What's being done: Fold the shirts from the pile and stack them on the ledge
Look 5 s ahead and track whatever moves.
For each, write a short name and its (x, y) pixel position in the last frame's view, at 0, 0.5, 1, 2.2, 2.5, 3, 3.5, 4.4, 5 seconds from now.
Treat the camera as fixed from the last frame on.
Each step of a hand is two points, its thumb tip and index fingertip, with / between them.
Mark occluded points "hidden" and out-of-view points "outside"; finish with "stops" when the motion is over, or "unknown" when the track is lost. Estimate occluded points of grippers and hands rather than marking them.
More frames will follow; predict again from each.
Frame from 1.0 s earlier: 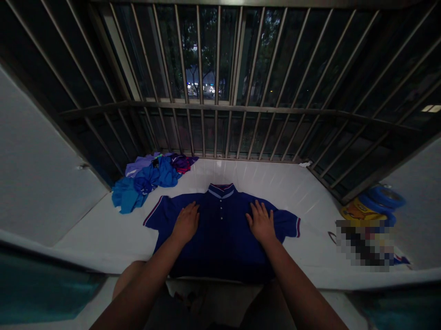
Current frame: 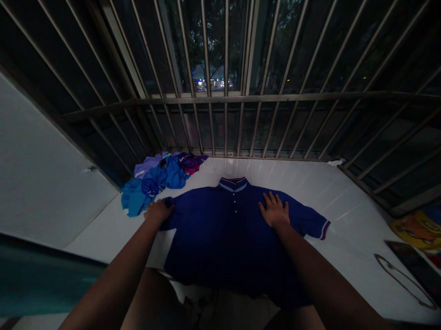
left hand: (172, 203)/(164, 201) (171, 205)/(164, 201) (187, 199)/(190, 197) (175, 228)/(181, 226) (172, 230)/(182, 228) (173, 223)/(171, 227) stops

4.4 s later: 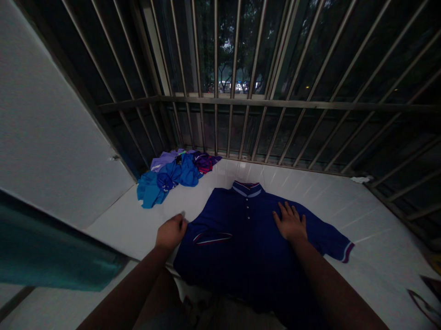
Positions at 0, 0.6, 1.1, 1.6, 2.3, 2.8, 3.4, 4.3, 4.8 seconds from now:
navy blue polo shirt: (245, 246) (245, 246) (245, 246) (245, 246) (252, 238) (254, 235) (246, 244) stops
right hand: (274, 211)/(280, 203) (274, 211)/(280, 203) (274, 211)/(280, 203) (278, 210)/(281, 203) (216, 193)/(219, 193) (209, 190)/(210, 189) (288, 241)/(288, 239) (341, 268)/(341, 271) (342, 267)/(343, 269)

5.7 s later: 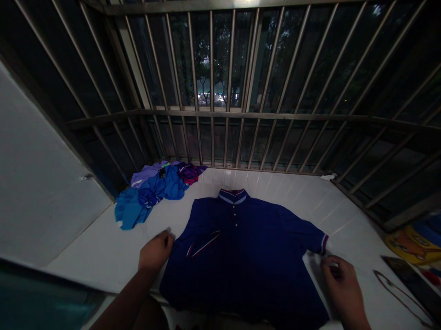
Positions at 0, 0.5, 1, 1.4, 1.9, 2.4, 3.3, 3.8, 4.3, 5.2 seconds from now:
right hand: (321, 260)/(324, 261) (321, 262)/(324, 263) (321, 261)/(324, 263) (321, 261)/(323, 261) (320, 261)/(322, 262) (320, 260)/(323, 261) (320, 260)/(322, 261) (319, 257)/(324, 260) (304, 220)/(307, 226) (302, 255)/(300, 254)

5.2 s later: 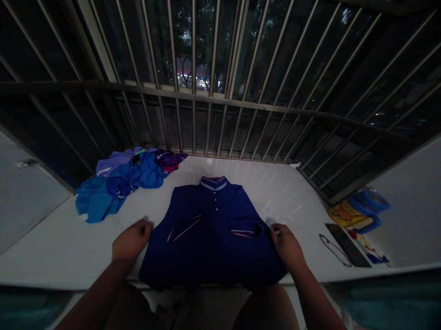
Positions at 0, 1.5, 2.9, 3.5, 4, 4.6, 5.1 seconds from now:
left hand: (149, 224)/(147, 230) (248, 207)/(255, 206) (251, 242)/(258, 231) (224, 226)/(227, 213) (168, 234)/(173, 223) (176, 189)/(176, 185) (192, 190)/(190, 187)
right hand: (271, 229)/(270, 228) (271, 234)/(269, 230) (271, 243)/(271, 232) (259, 240)/(261, 225) (258, 240)/(261, 225) (252, 195)/(250, 193) (225, 187)/(229, 186)

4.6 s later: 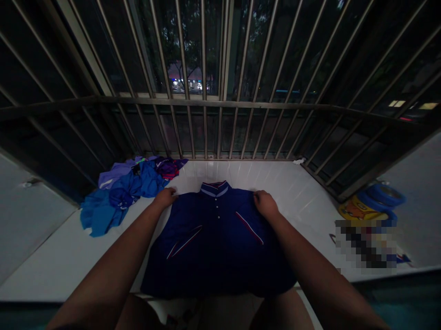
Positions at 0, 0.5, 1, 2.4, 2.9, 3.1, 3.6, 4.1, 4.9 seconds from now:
navy blue polo shirt: (218, 238) (218, 237) (218, 247) (219, 250) (221, 235) (223, 231) (222, 247) (222, 247) (224, 239)
left hand: (177, 196)/(176, 192) (193, 196)/(191, 193) (174, 218)/(180, 219) (178, 216)/(179, 211) (178, 185)/(178, 184) (176, 179)/(177, 176) (166, 233)/(173, 232) (195, 216)/(197, 206) (198, 203)/(195, 193)
right hand: (254, 197)/(252, 195) (226, 190)/(230, 188) (250, 225)/(242, 224) (259, 216)/(252, 207) (258, 182)/(257, 181) (262, 175)/(261, 175) (271, 232)/(263, 227) (246, 218)/(245, 206) unknown

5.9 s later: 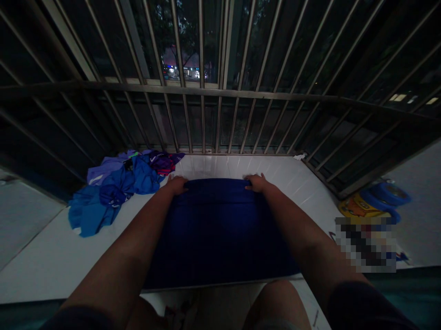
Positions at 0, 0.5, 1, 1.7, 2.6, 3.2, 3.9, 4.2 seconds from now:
navy blue polo shirt: (220, 229) (221, 221) (221, 230) (223, 238) (220, 240) (219, 245) (217, 221) (218, 226)
left hand: (186, 190)/(189, 182) (176, 190)/(180, 186) (162, 246)/(179, 233) (172, 211)/(174, 211) (158, 264)/(168, 249) (157, 273)/(163, 254) (162, 216)/(166, 213) (156, 252)/(163, 245)
right hand: (245, 188)/(244, 180) (259, 187)/(255, 183) (273, 229)/(261, 222) (270, 207)/(263, 203) (279, 246)/(268, 240) (284, 257)/(278, 243) (269, 214)/(265, 212) (278, 242)/(271, 238)

